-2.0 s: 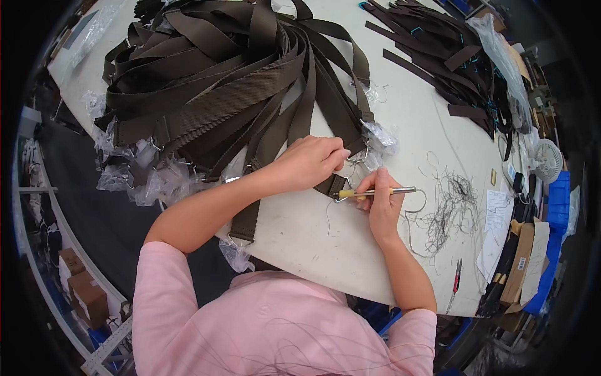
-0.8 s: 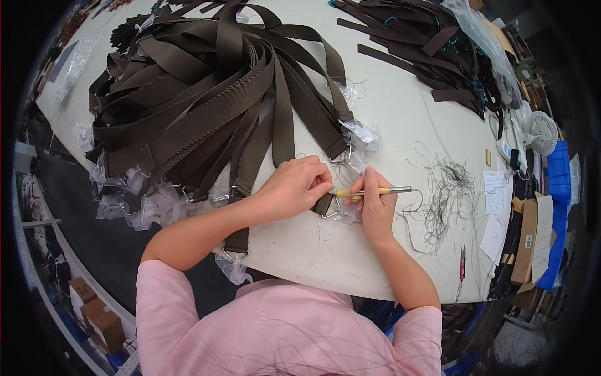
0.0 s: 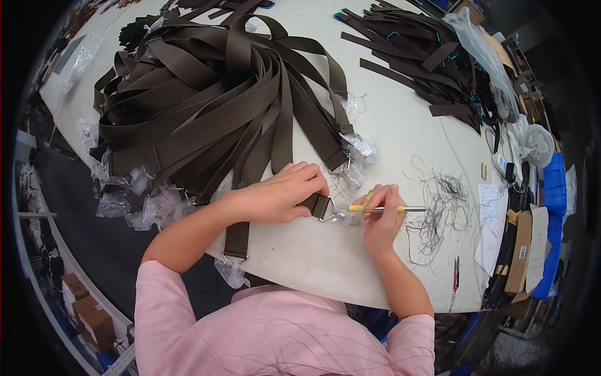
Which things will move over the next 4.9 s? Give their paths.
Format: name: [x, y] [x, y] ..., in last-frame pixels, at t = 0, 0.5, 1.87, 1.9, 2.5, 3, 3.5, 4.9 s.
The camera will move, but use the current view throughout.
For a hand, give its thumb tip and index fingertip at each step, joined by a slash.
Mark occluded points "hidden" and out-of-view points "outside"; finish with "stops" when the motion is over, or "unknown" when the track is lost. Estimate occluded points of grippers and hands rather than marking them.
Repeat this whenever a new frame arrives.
yellow and silver corded heat pen: [385, 209] [369, 202] [368, 202] [368, 202] [368, 202] [370, 201] [369, 201] [369, 194]
right hand: [394, 186]/[372, 210] [370, 179]/[351, 206] [368, 178]/[351, 205] [368, 179]/[351, 204] [368, 178]/[351, 204] [371, 177]/[355, 203] [367, 178]/[351, 204] [369, 172]/[352, 192]

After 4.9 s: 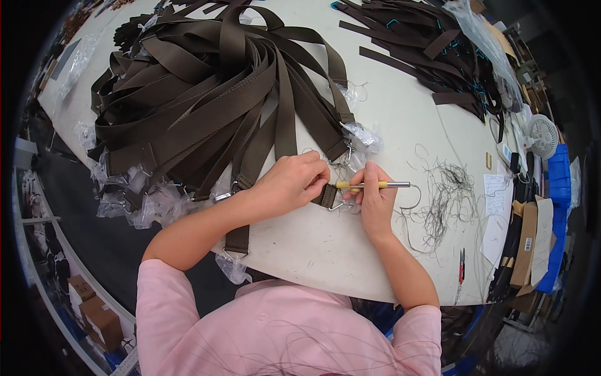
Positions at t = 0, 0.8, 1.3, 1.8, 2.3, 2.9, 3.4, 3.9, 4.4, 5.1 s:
yellow and silver corded heat pen: [372, 185] [405, 199] [360, 173] [415, 173] [357, 212] [395, 204] [379, 173] [374, 177] [370, 178] [368, 176]
olive-brown webbing strap with metal hook: [325, 196] [310, 207] [328, 144] [338, 137] stops
olive-brown webbing strap with metal hook: hidden hidden hidden [322, 164] [327, 188] [330, 179] stops
left hand: [321, 183]/[322, 179] [292, 187]/[301, 192] [304, 146]/[325, 127] [311, 160]/[314, 157] [313, 182]/[326, 177] [316, 174]/[325, 170] [334, 181]/[318, 178] [320, 175]/[328, 169] [319, 180]/[317, 179] [321, 175]/[320, 172]
right hand: [371, 162]/[354, 183] [397, 183]/[393, 168] [349, 173]/[353, 171] [391, 160]/[406, 165] [322, 220]/[346, 215] [373, 198]/[379, 188] [387, 144]/[368, 178] [378, 151]/[356, 181] [371, 152]/[352, 182] [367, 151]/[348, 180]

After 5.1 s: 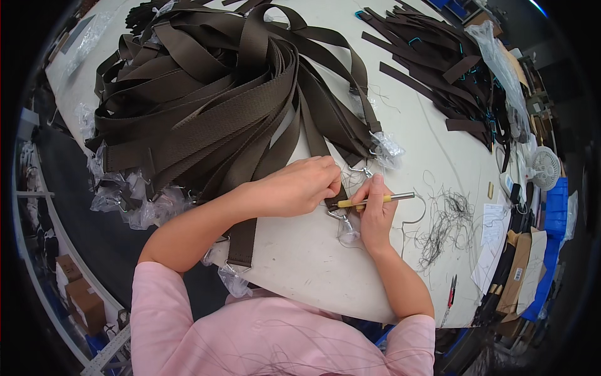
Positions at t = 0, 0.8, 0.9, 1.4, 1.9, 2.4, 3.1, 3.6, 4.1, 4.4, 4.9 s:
yellow and silver corded heat pen: [376, 199] [408, 205] [410, 204] [391, 198] [396, 202] [386, 219] [368, 204] [413, 220] [397, 206] [390, 200] [383, 197]
olive-brown webbing strap with metal hook: [335, 198] [335, 199] [337, 199] [330, 198] [336, 199] [335, 199] [334, 200] [334, 205] [330, 200] [333, 211] [332, 212]
left hand: [329, 193]/[328, 190] [340, 187]/[335, 176] [343, 194]/[336, 179] [336, 182]/[330, 176] [331, 198]/[339, 191] [334, 195]/[338, 184] [324, 199]/[339, 186] [334, 198]/[339, 196] [329, 196]/[338, 190] [319, 203]/[329, 196] [318, 204]/[328, 195]
right hand: [379, 174]/[355, 201] [421, 180]/[396, 204] [422, 180]/[398, 205] [395, 175]/[373, 199] [400, 178]/[380, 203] [367, 204]/[369, 200] [355, 208]/[360, 201] [403, 218]/[404, 193] [404, 182]/[375, 208] [395, 177]/[372, 200] [380, 174]/[360, 197]

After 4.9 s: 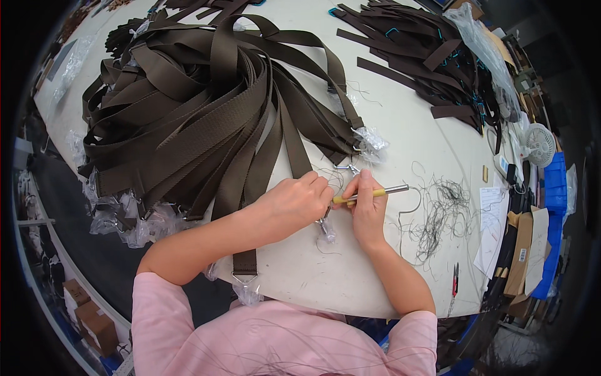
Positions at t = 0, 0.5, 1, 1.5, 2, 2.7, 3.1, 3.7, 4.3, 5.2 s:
yellow and silver corded heat pen: [371, 194] [369, 194] [382, 206] [381, 199] [388, 196] [375, 193] [371, 194] [378, 194] [363, 200] [359, 198]
olive-brown webbing strap with metal hook: [322, 213] [323, 214] [315, 202] [316, 202] [318, 208] [318, 207] [319, 206] [318, 204] [314, 199] [315, 199]
left hand: [307, 207]/[316, 197] [308, 206]/[316, 197] [309, 186]/[317, 176] [321, 188]/[323, 184] [308, 201]/[316, 197] [309, 196]/[320, 190] [310, 196]/[319, 189] [312, 188]/[322, 178] [316, 191]/[305, 189] [308, 191]/[303, 188]
right hand: [366, 171]/[348, 196] [362, 171]/[344, 195] [386, 185]/[363, 196] [387, 174]/[362, 197] [397, 174]/[370, 195] [376, 169]/[355, 194] [369, 171]/[349, 193] [380, 172]/[358, 192] [367, 174]/[344, 200] [359, 174]/[340, 200]

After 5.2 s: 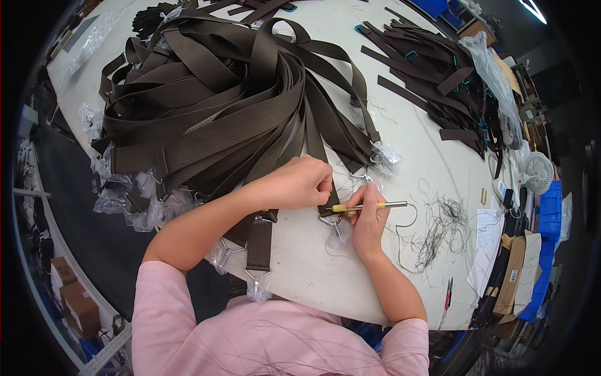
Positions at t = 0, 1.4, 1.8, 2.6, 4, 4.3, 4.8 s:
yellow and silver corded heat pen: [370, 206] [382, 210] [374, 205] [367, 204] [357, 193] [380, 188] [444, 197]
olive-brown webbing strap with metal hook: [328, 204] [330, 204] [330, 202] [329, 203] [323, 200] [339, 192] [331, 197]
left hand: [323, 195]/[317, 192] [313, 204]/[314, 195] [317, 197]/[319, 188] [320, 196]/[319, 189] [294, 196]/[319, 185] [322, 188]/[337, 183] [323, 190]/[329, 183]
right hand: [372, 183]/[352, 207] [392, 186]/[368, 211] [381, 183]/[360, 208] [368, 181]/[349, 205] [349, 197]/[352, 194] [361, 190]/[371, 190] [430, 182]/[434, 188]

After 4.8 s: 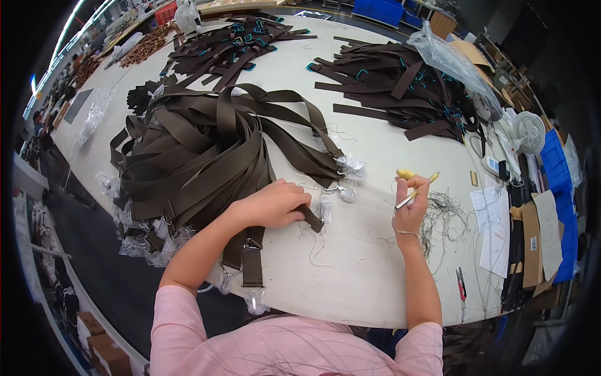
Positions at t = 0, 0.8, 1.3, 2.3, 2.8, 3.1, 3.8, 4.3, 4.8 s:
yellow and silver corded heat pen: [416, 191] [347, 228] [383, 200] [360, 218] [361, 217] [360, 217] [350, 218] [347, 219] [359, 215]
olive-brown webbing strap with metal hook: [311, 218] [313, 223] stops
left hand: [302, 214]/[306, 207] [307, 219]/[313, 208] [327, 220]/[323, 216] [324, 215]/[319, 216] [325, 210]/[319, 214] [325, 210]/[319, 214] [309, 225]/[305, 223] [309, 223]/[306, 222] [309, 213]/[308, 211]
right hand: [398, 182]/[403, 186] [328, 235]/[336, 229] [398, 192]/[371, 200] [360, 198]/[346, 220] [362, 197]/[348, 219] [360, 196]/[347, 220] [349, 197]/[339, 222] [344, 198]/[335, 221] [361, 194]/[348, 217]

